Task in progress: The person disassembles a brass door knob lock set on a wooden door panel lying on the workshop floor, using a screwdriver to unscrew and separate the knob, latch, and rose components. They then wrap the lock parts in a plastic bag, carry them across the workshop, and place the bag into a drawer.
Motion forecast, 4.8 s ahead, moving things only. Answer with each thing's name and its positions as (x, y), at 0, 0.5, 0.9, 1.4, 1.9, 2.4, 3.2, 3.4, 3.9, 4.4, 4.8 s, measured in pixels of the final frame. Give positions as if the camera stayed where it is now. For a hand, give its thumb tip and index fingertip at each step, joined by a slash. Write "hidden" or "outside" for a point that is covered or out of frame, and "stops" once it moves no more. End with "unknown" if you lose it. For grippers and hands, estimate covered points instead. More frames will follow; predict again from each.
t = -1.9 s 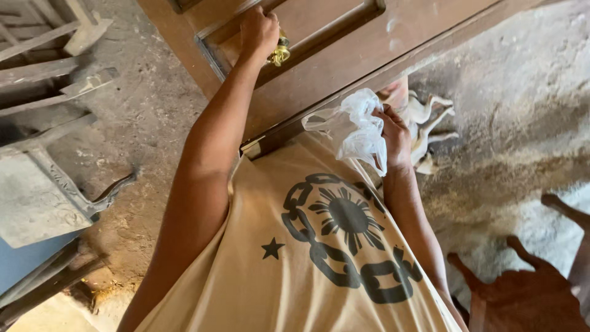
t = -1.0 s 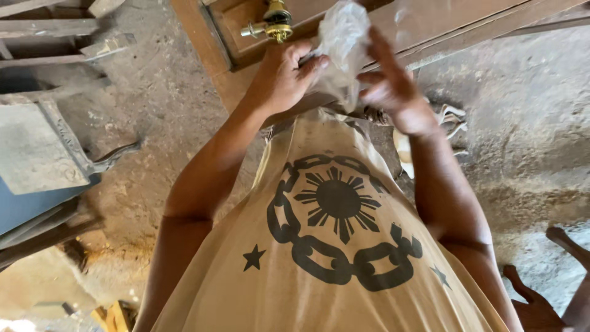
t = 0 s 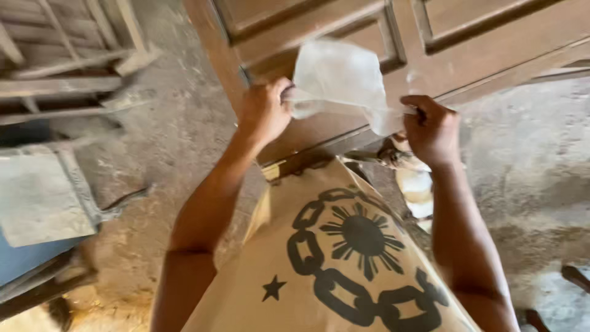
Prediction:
translucent white plastic bag: (339, 81) (343, 106) (320, 114) (203, 144) (196, 156) (234, 57) (292, 31) (297, 42) (285, 75) (325, 103) (329, 94)
brass door knob lock set: (312, 79) (312, 79) (312, 79) (314, 82) (329, 82) (377, 114) (323, 106) (323, 98) hidden hidden hidden
left hand: (294, 88)/(292, 82) (294, 95)/(293, 96) (262, 112)/(259, 120) (198, 161)/(199, 171) (193, 140)/(204, 141) (286, 69)/(284, 81) (323, 61)/(310, 72) (328, 78)/(316, 84) (316, 93)/(316, 100) (298, 108)/(303, 115) (294, 110)/(294, 124)
right hand: (411, 105)/(403, 97) (405, 124)/(398, 110) (390, 128)/(374, 117) (316, 100)/(323, 60) (330, 99)/(329, 80) (389, 123)/(363, 97) (301, 128)/(299, 91) (299, 117)/(301, 91) (299, 115)/(295, 107) (303, 109)/(299, 103) (307, 86)/(303, 78)

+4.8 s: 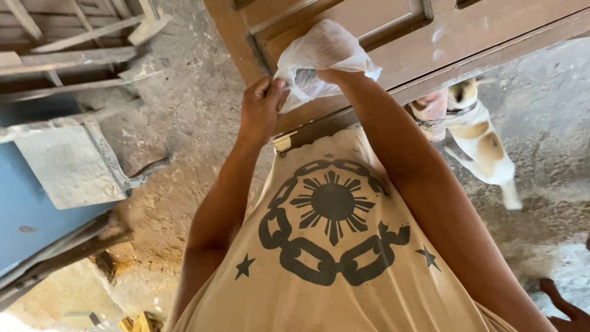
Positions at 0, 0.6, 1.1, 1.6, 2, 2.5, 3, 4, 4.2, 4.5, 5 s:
translucent white plastic bag: (323, 60) (306, 59) (306, 48) (297, 58) (303, 74) (316, 50) (330, 57) (300, 127) (230, 103) (75, 44) outside
brass door knob lock set: hidden (292, 69) (292, 69) (292, 69) (292, 69) hidden hidden (293, 162) (212, 129) hidden hidden
left hand: (282, 80)/(283, 96) (267, 62)/(265, 71) (316, 64)/(313, 70) (283, 71)/(281, 56) (246, 89)/(237, 49) (338, 60)/(340, 45) (325, 26)/(333, 37) (286, 112)/(292, 103) (191, 94)/(187, 77) (87, 42)/(77, 22) outside
right hand: (300, 51)/(296, 42) (345, 58)/(342, 40) (342, 54)/(335, 35) (343, 79)/(336, 67) (347, 76)/(343, 61) (322, 65)/(314, 42) (353, 90)/(347, 57) (304, 94)/(273, 72) (247, 88)/(216, 78) (161, 52)/(136, 61) outside

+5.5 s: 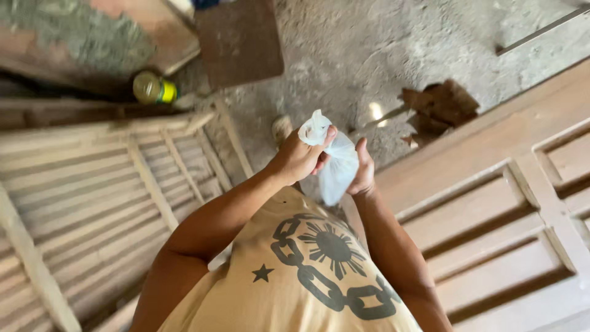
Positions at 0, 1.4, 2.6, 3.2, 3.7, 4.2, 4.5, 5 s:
translucent white plastic bag: (332, 161) outside outside outside outside outside outside hidden
left hand: (333, 133)/(332, 145) outside outside outside outside outside outside outside
right hand: (368, 134)/(322, 142) outside outside outside outside outside outside outside

